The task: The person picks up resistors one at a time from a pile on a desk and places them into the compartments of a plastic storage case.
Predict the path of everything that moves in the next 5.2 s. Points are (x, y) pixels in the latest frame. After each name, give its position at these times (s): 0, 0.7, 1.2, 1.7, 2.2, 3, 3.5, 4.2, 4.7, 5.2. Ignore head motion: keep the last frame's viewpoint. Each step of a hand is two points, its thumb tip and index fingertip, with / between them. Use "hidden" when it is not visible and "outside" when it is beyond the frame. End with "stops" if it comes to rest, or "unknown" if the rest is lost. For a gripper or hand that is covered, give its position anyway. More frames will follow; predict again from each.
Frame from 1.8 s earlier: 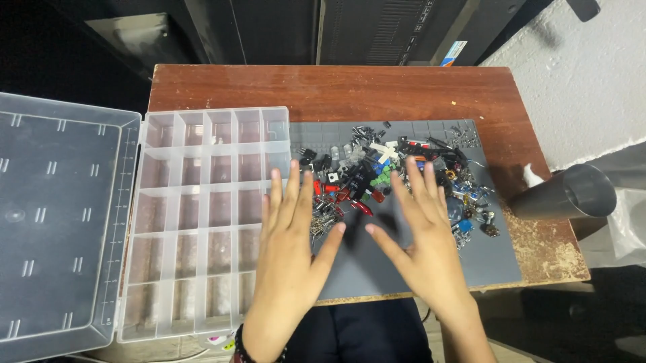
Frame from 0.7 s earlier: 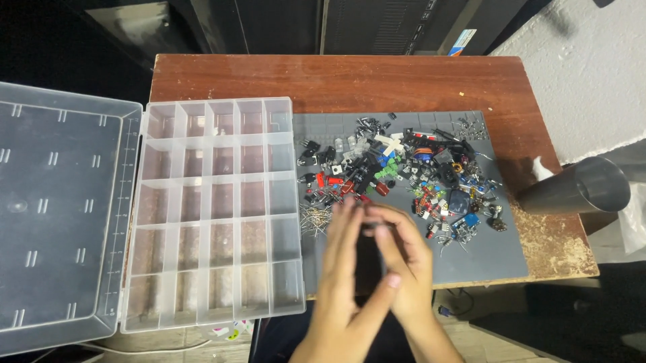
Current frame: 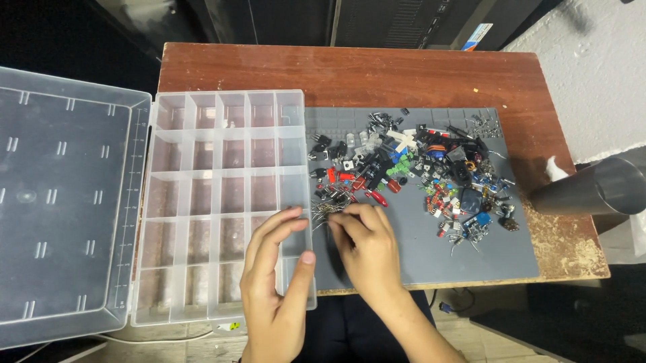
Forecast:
small resistor with wire leads: hidden (355, 231) (369, 241) (372, 244) (374, 253) (381, 252) stops
left hand: (306, 251)/(308, 225) (349, 241)/(349, 216) (359, 247)/(363, 238) (365, 249)/(367, 245) (363, 253)/(370, 257) (375, 258)/(379, 252) stops
right hand: (332, 221)/(332, 214) (370, 230)/(363, 233) (377, 246)/(373, 237) (378, 249)/(376, 241) (381, 256)/(379, 250) (391, 253)/(383, 249) (387, 253)/(391, 245) (386, 253)/(391, 247) (384, 256)/(385, 252) (391, 258)/(386, 258)

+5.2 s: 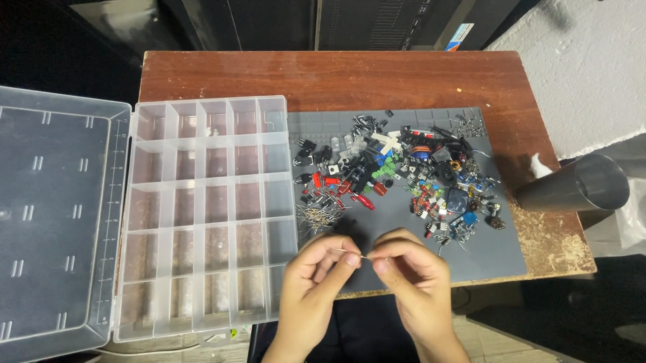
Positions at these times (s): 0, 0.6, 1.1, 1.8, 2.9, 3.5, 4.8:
right hand: (374, 259)/(369, 259) (364, 255)/(370, 253) (371, 253)/(369, 252) (368, 256)/(367, 254) (364, 254)/(362, 254) (364, 252)/(362, 254) (360, 251)/(368, 243)

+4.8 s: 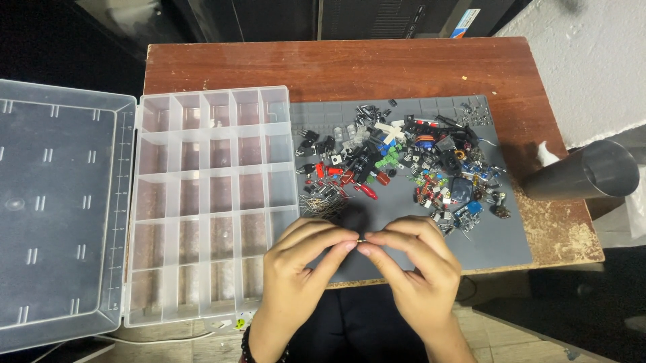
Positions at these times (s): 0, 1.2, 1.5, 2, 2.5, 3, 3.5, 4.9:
small resistor with wire leads: (360, 241) (359, 244) (360, 243) (354, 245) (356, 244) (355, 253) (362, 243) (354, 241)
left hand: (352, 242)/(354, 238) (356, 246)/(357, 242) (354, 244)/(357, 242) (347, 245)/(349, 244) (350, 250)/(352, 241) (347, 253)/(353, 255) (355, 253)/(357, 241) (343, 244)/(347, 242)
right hand: (362, 244)/(370, 236) (367, 244)/(370, 240) (364, 244)/(365, 242) (358, 246)/(359, 240) (362, 244)/(362, 240) (361, 253)/(362, 251) (366, 243)/(365, 241) (362, 246)/(364, 242)

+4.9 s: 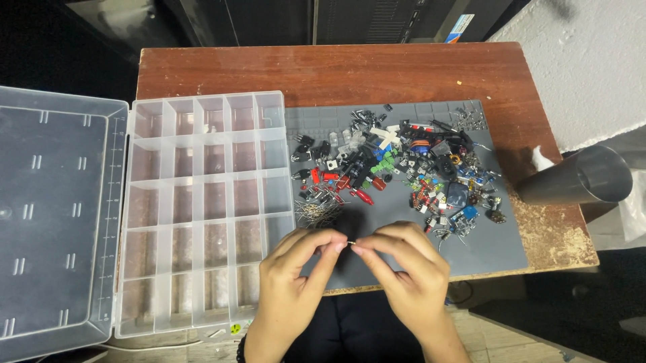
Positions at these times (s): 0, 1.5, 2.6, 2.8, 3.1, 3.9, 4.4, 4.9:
small resistor with wire leads: (349, 242) (347, 241) (355, 242) (353, 242) (354, 244) (352, 248) (297, 274) hidden
left hand: (338, 245)/(343, 243) (340, 242)/(341, 244) (349, 246)/(350, 240) (350, 249)/(346, 240) (346, 246)/(349, 242) (340, 246)/(339, 239) (259, 239)/(264, 237) (266, 245)/(270, 241)
right hand: (358, 247)/(359, 243) (375, 236)/(378, 236) (362, 244)/(358, 237) (364, 243)/(361, 238) (359, 245)/(358, 240) (362, 251)/(361, 245) (300, 272)/(306, 277) (282, 281)/(292, 277)

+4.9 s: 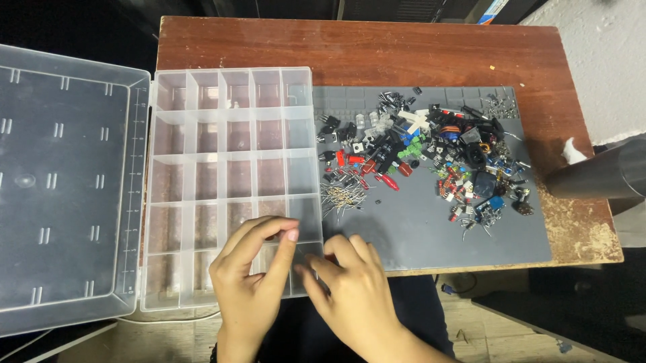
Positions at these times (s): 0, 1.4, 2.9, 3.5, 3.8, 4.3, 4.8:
small resistor with wire leads: hidden hidden (374, 216) (378, 224) (381, 227) (382, 237) (383, 233)
left hand: (291, 230)/(295, 227) (364, 246)/(365, 240) (364, 228)/(368, 217) (368, 230)/(372, 226) (373, 233)/(375, 226) (369, 239)/(377, 235) (378, 234)/(376, 228)
right hand: (301, 268)/(311, 264) (355, 213)/(346, 196) (380, 223)/(382, 212) (383, 228)/(385, 224) (387, 226)/(386, 226) (388, 236)/(387, 234) (387, 235)/(390, 231)

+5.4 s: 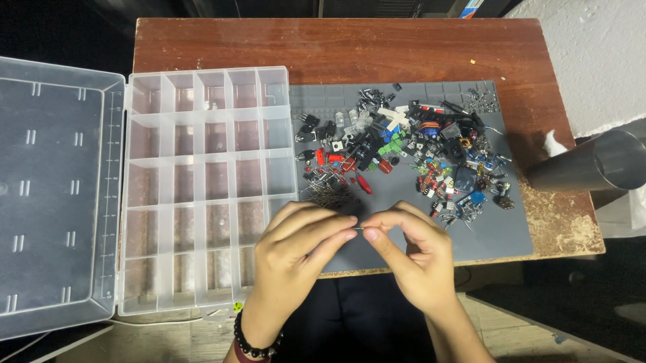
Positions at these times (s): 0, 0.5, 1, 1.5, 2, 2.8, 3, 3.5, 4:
left hand: (352, 232)/(353, 221) (349, 231)/(348, 226) (332, 226)/(338, 210) (349, 239)/(352, 235) (331, 236)/(337, 234) (342, 235)/(348, 227) (341, 231)/(346, 229) (343, 234)/(349, 232) (344, 233)/(351, 233)
right hand: (367, 230)/(364, 228) (362, 233)/(361, 229) (367, 226)/(364, 226) (361, 234)/(360, 236) (361, 232)/(361, 236) (352, 244)/(359, 229) (355, 238)/(360, 230) (367, 238)/(371, 236) (358, 234)/(367, 231)

